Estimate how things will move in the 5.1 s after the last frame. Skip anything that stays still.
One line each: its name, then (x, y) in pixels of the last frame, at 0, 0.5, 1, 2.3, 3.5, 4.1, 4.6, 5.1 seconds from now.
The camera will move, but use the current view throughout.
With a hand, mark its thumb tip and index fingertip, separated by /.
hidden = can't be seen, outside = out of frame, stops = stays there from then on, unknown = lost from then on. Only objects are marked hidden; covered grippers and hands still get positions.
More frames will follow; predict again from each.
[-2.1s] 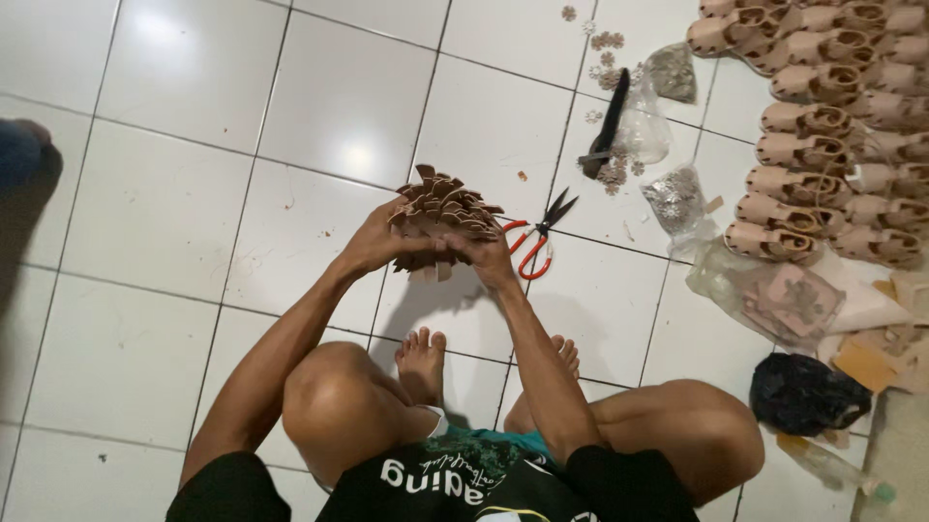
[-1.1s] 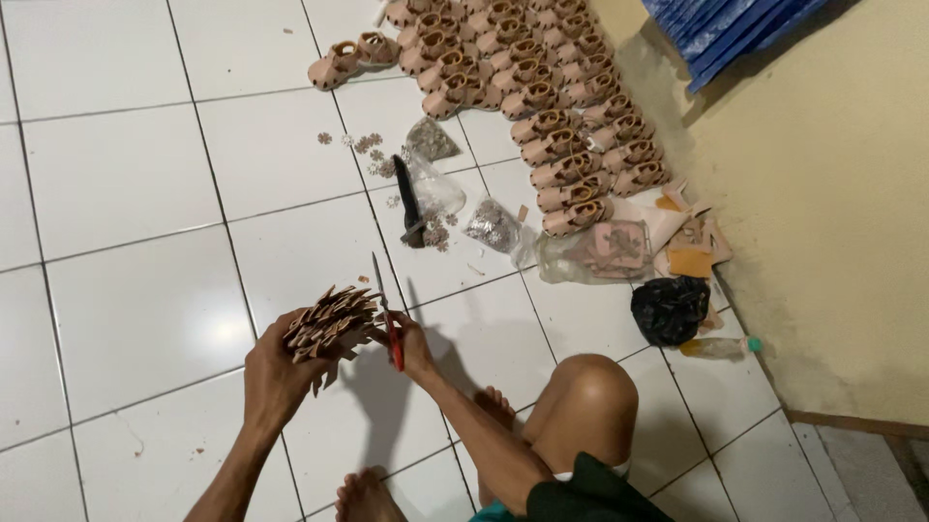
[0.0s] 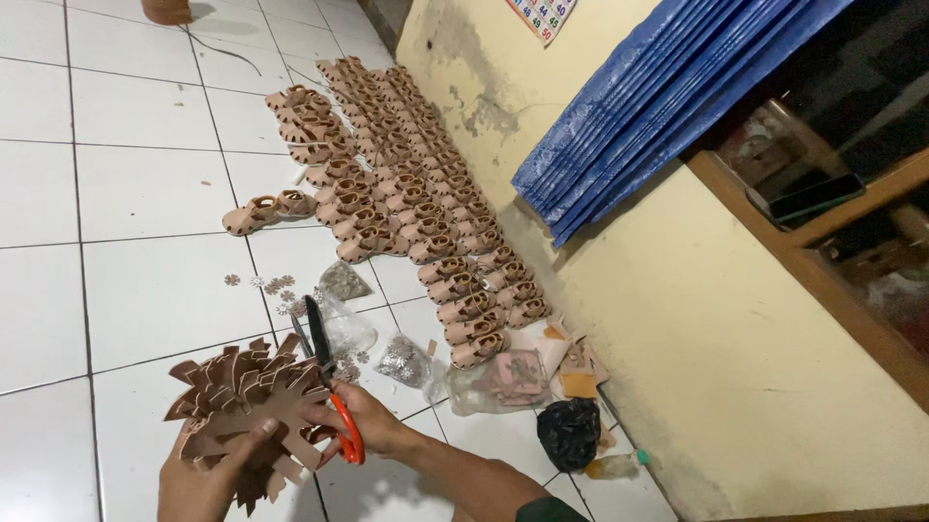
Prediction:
stack of tan slotted leather cutouts: (254, 415) (233, 406) (260, 410) outside outside outside outside (317, 490)
red-handled scissors: (331, 399) (330, 404) (329, 379) outside outside outside (271, 484) (391, 466)
left hand: (267, 425)/(234, 415) (240, 420)/(216, 408) (239, 439)/(229, 425) outside outside outside outside (323, 491)/(295, 468)
right hand: (304, 406)/(302, 396) (307, 400)/(295, 393) (312, 393)/(321, 402) outside outside outside outside (355, 477)/(353, 469)

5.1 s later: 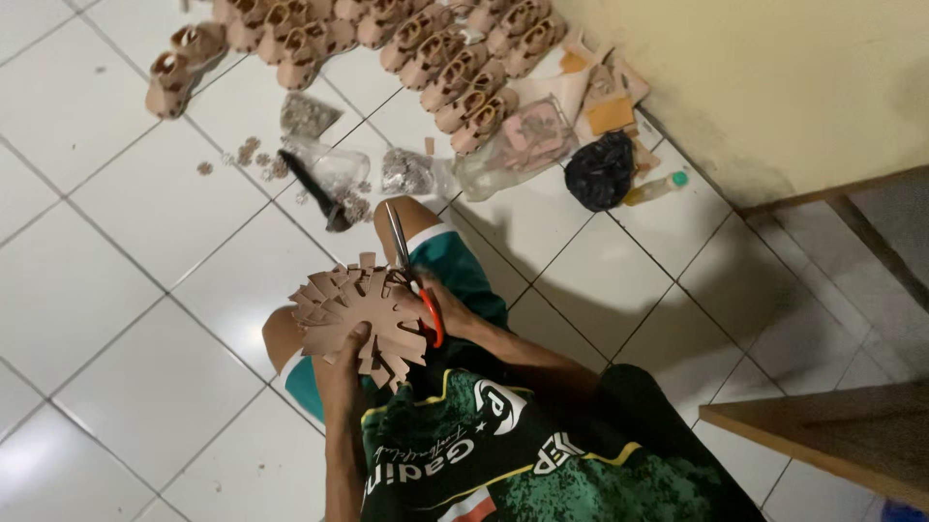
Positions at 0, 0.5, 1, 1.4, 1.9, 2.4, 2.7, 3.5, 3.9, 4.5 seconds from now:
stack of tan slotted leather cutouts: (363, 319) (401, 252) (459, 223) (503, 184) (525, 182) (465, 170) (388, 165) (334, 296) (356, 289) (470, 211)
red-handled scissors: (415, 281) (490, 241) (505, 262) stops
black plastic bag: (601, 171) (601, 171) (601, 171) (601, 171) (601, 171) (601, 171) (601, 171) (601, 171) (601, 171) (598, 253)
clear bag of pink pieces: (518, 146) (518, 146) (518, 146) (518, 146) (518, 146) (518, 146) (518, 146) (513, 149) (498, 176) (500, 168)
left hand: (359, 327)/(336, 312) (387, 268)/(384, 260) (444, 240)/(437, 234) (486, 196)/(479, 200) (509, 208)/(480, 184) (440, 185)/(427, 180) (370, 181)/(362, 174) (321, 309)/(312, 312) (344, 299)/(339, 304) (468, 205)/(455, 204)
right hand: (391, 297)/(392, 286) (478, 249)/(489, 235) (486, 270)/(498, 261) (533, 213)/(511, 212) (521, 211)/(511, 209) (502, 185)/(491, 178) (513, 169)/(531, 161) (531, 156)/(550, 127) (491, 193)/(529, 155) (544, 264)/(555, 242)

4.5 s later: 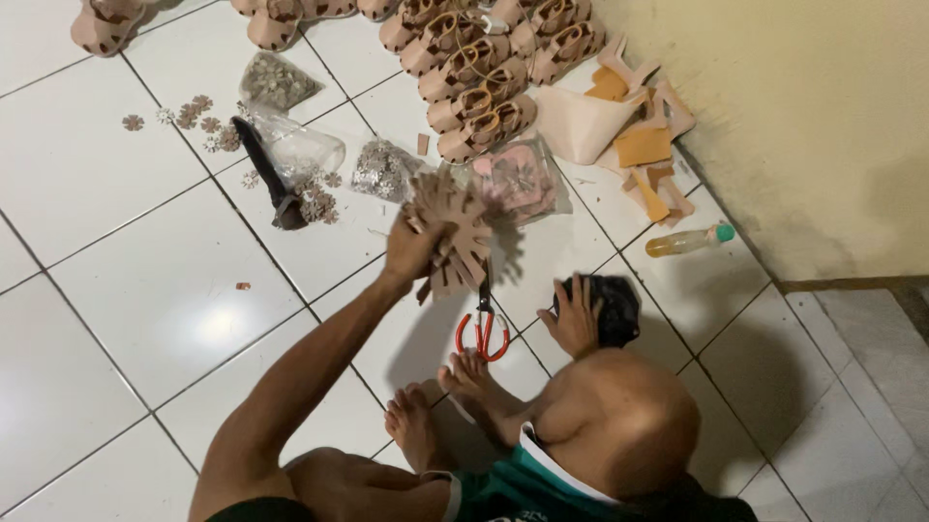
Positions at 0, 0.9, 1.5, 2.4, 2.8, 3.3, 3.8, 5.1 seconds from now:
stack of tan slotted leather cutouts: (449, 232) (416, 272) (374, 280) (374, 280) (374, 280) (366, 280) (359, 285) (320, 273)
red-handled scissors: (483, 312) (483, 312) (483, 312) (483, 312) (483, 312) (470, 312) (459, 274) (459, 274)
large beige and yellow leather sheet: (584, 123) (584, 123) (606, 72) (462, 240) (564, 0) (574, 5) stops
bunch of beige and yellow leather scraps: (647, 125) (647, 125) (647, 125) (647, 125) (647, 125) (647, 125) (647, 125) (581, 165)
left hand: (451, 225)/(436, 220) (409, 265)/(400, 264) (377, 239)/(322, 218) (446, 209)/(430, 208) (411, 238)/(412, 247) (375, 280)/(373, 250) (350, 315)/(352, 270) (280, 277)/(229, 255)
right hand: (535, 310)/(553, 285) (584, 166)/(620, 130) (612, 120)/(611, 117) (470, 253)/(471, 214) (567, 82)/(569, 74) (462, 319)/(461, 290) (470, 269)/(474, 248) (551, 196)/(585, 150)

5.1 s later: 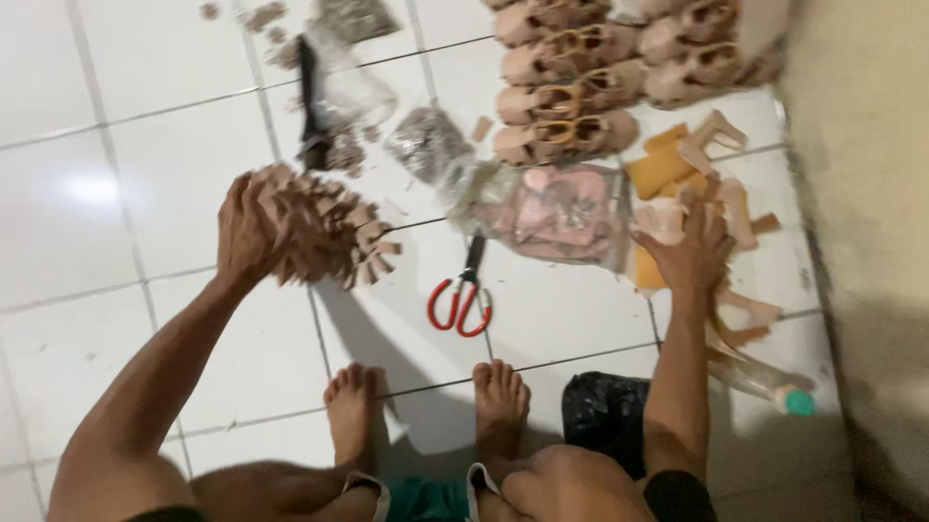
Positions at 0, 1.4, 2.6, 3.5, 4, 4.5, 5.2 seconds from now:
stack of tan slotted leather cutouts: (319, 228) (357, 241) (262, 220) (205, 220) (201, 208) (180, 209) (180, 209)
clear bag of pink pieces: (549, 213) (549, 213) (549, 213) (549, 213) (549, 213) (549, 213) (566, 193)
single tan slotted leather cutout: hidden hidden (388, 256) (270, 221) hidden hidden hidden
bunch of beige and yellow leather scraps: (682, 215) (681, 216) (681, 216) (681, 216) (703, 214) (693, 211) (709, 220)
yellow rectangular leather piece: (702, 257) (702, 257) (702, 257) (702, 257) (702, 257) (702, 257) (731, 265)
left hand: (295, 212)/(257, 173) (373, 243)/(361, 238) (261, 224)/(260, 212) (256, 238)/(241, 211) (231, 244)/(212, 213) (455, 305)/(487, 273) (543, 247)/(578, 219)
right hand: (629, 236)/(700, 198) (402, 276)/(422, 227) (404, 286)/(415, 243) (417, 298)/(433, 259) (659, 179)/(726, 173) (632, 194)/(670, 170) (677, 204)/(688, 187)

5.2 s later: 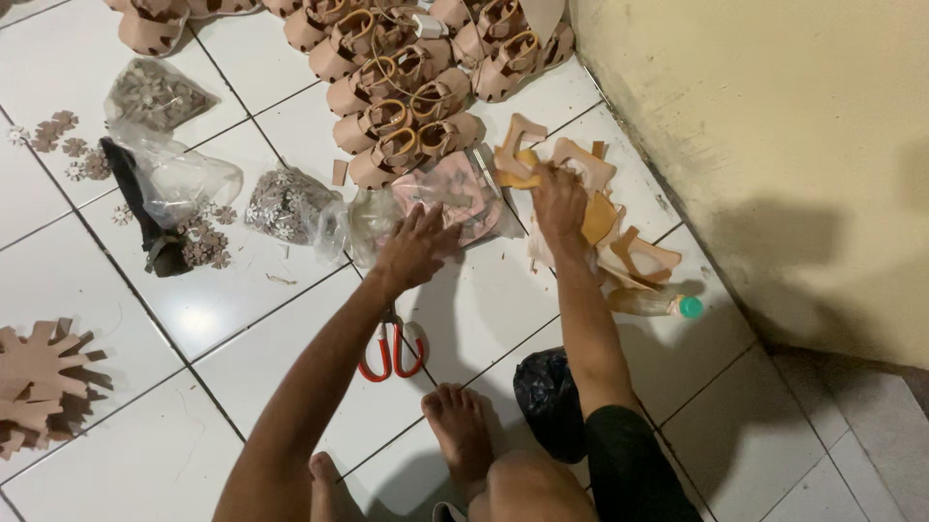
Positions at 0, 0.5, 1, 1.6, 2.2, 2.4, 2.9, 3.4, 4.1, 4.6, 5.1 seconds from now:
bunch of beige and yellow leather scraps: (559, 188) (378, 325) (254, 421) (201, 486) stops
yellow rectangular leather piece: (598, 218) (473, 269) (388, 323) (375, 309) (383, 303) (388, 307) (383, 309) (414, 276) (322, 298) (330, 301) (316, 312)
beige leather offcut with hole: hidden hidden (273, 316) (273, 316) (272, 297) (284, 300) (223, 295) (253, 298) (286, 360) (282, 345) (308, 342)
left hand: (436, 262)/(457, 225) (280, 343)/(269, 306) (251, 384)/(233, 374) (245, 377)/(248, 380) (273, 316)/(269, 324) (280, 311)/(250, 300) (225, 327)/(203, 325) (252, 320)/(250, 313) (273, 333)/(303, 330) (264, 316)/(290, 323) (316, 371)/(314, 359)
right hand: (533, 183)/(535, 165) (404, 315)/(402, 301) (373, 341)/(389, 298) (361, 363)/(369, 317) (382, 338)/(380, 309) (397, 317)/(403, 286) (387, 329)/(391, 298) (402, 313)/(410, 273) (323, 332)/(316, 293) (333, 335)/(317, 314) (324, 347)/(315, 301)

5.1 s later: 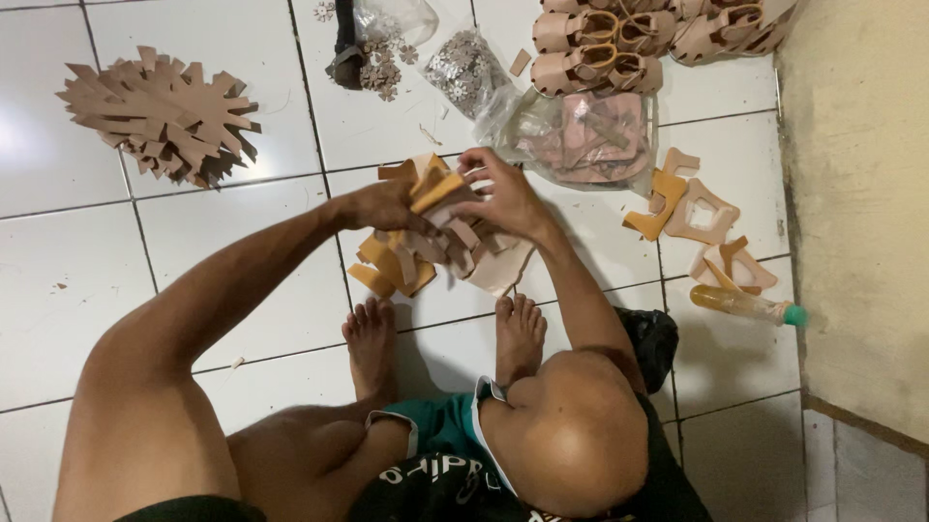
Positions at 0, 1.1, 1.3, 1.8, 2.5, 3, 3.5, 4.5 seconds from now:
yellow rectangular leather piece: (437, 188) (335, 126) (332, 124) (342, 125) (377, 129) (361, 129) (388, 141) (373, 156)
beige leather offcut with hole: (433, 207) (360, 134) (356, 133) (367, 135) (399, 137) (383, 139) (409, 154) (391, 164)
beige notched leather offcut: hidden (470, 252) (506, 266) (513, 246) (499, 190) (431, 193) (501, 177) (452, 185)
left hand: (432, 234)/(425, 226) (349, 156)/(342, 162) (349, 157)/(339, 159) (354, 160)/(343, 163) (384, 164)/(378, 156) (363, 163)/(357, 160) (395, 179)/(381, 170) (376, 188)/(364, 177)
right hand: (451, 216)/(457, 174) (489, 263)/(495, 186) (519, 274)/(520, 224) (544, 259)/(548, 236) (504, 222)/(517, 196) (455, 205)/(464, 185) (525, 202)/(517, 193) (459, 207)/(472, 194)

